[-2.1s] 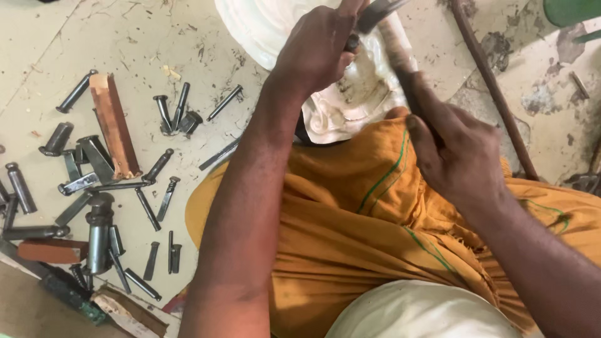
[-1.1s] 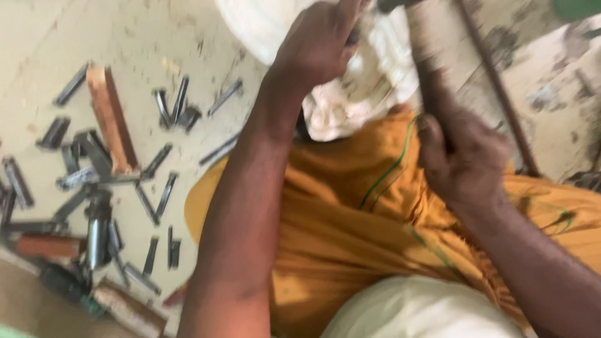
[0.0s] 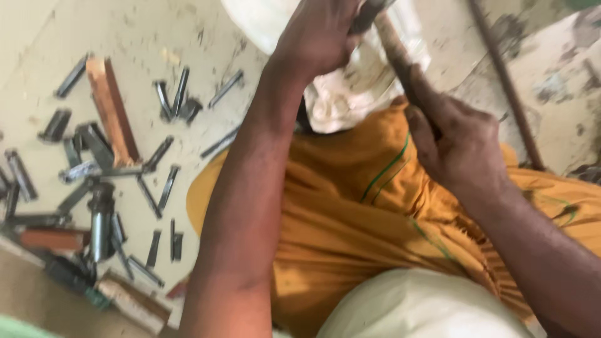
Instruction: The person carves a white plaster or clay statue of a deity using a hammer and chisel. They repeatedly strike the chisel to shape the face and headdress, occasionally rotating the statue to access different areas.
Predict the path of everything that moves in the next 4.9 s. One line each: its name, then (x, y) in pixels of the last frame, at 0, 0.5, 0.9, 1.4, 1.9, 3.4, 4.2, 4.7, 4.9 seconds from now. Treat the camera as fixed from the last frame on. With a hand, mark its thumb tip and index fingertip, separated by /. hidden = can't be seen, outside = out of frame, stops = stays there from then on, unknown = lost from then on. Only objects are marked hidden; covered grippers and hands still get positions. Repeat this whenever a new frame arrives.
wooden-handled hammer: (404, 68) (394, 78) (452, 72) (443, 87) (463, 83) (429, 80) (431, 75) (423, 78) (442, 77)
dark steel chisel: (356, 27) (349, 37) (353, 29) (358, 19) (352, 24) (353, 26) (341, 38) (338, 34) (334, 21)
left hand: (354, 43)/(355, 8) (358, 42)/outside (353, 34)/(357, 18) (362, 28)/(361, 32) (354, 28)/(356, 25) (352, 25)/(352, 37) (353, 25)/(351, 35) (352, 21)/(346, 32) (344, 18)/(342, 23)
right hand: (413, 117)/(419, 78) (407, 122)/(412, 86) (440, 112)/(478, 68) (431, 128)/(455, 83) (445, 104)/(462, 60) (431, 110)/(430, 93) (433, 102)/(437, 67) (428, 98)/(428, 69) (443, 98)/(449, 67)

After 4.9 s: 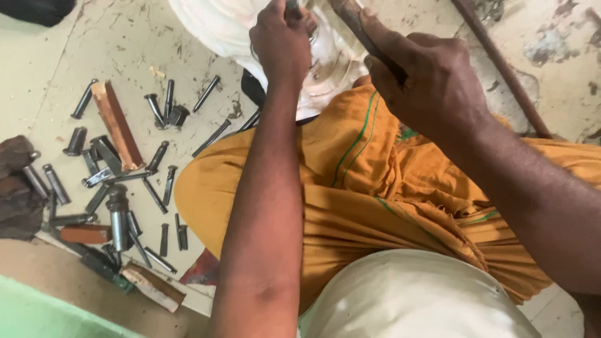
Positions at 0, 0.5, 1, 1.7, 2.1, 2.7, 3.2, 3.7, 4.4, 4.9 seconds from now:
wooden-handled hammer: (368, 39) (383, 38) (385, 37) (365, 42) (371, 46) (407, 62) (418, 66) (447, 64) (402, 62) (409, 65)
dark steel chisel: (293, 11) (307, 13) (304, 12) (298, 21) (308, 12) (308, 26) (312, 34) (309, 29) (305, 34) (304, 36)
left hand: (301, 7)/(301, 11) (307, 10)/(301, 17) (308, 18)/(305, 17) (312, 5)/(304, 16) (307, 12)/(307, 17) (317, 37)/(303, 25) (313, 33)/(307, 41) (314, 33)/(307, 34) (315, 37)/(305, 26) (318, 36)/(306, 29)
right hand: (377, 60)/(371, 28) (375, 52)/(375, 11) (381, 59)/(383, 22) (365, 67)/(360, 37) (368, 74)/(359, 51) (392, 86)/(402, 47) (383, 88)/(402, 47) (400, 77)/(422, 41) (389, 91)/(388, 56) (387, 92)/(391, 55)

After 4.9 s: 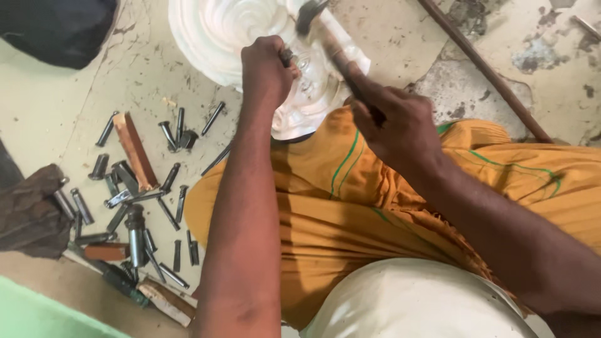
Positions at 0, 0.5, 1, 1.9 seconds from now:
wooden-handled hammer: (347, 70) (344, 77) (463, 117) (469, 163)
dark steel chisel: (287, 57) (281, 62) (166, 112) hidden
left hand: (300, 56)/(288, 51) (294, 59)/(283, 53) (183, 112)/(171, 116) (213, 142)/(215, 138)
right hand: (353, 98)/(352, 65) (349, 99)/(343, 62) (451, 128)/(457, 115) (302, 131)/(278, 95)

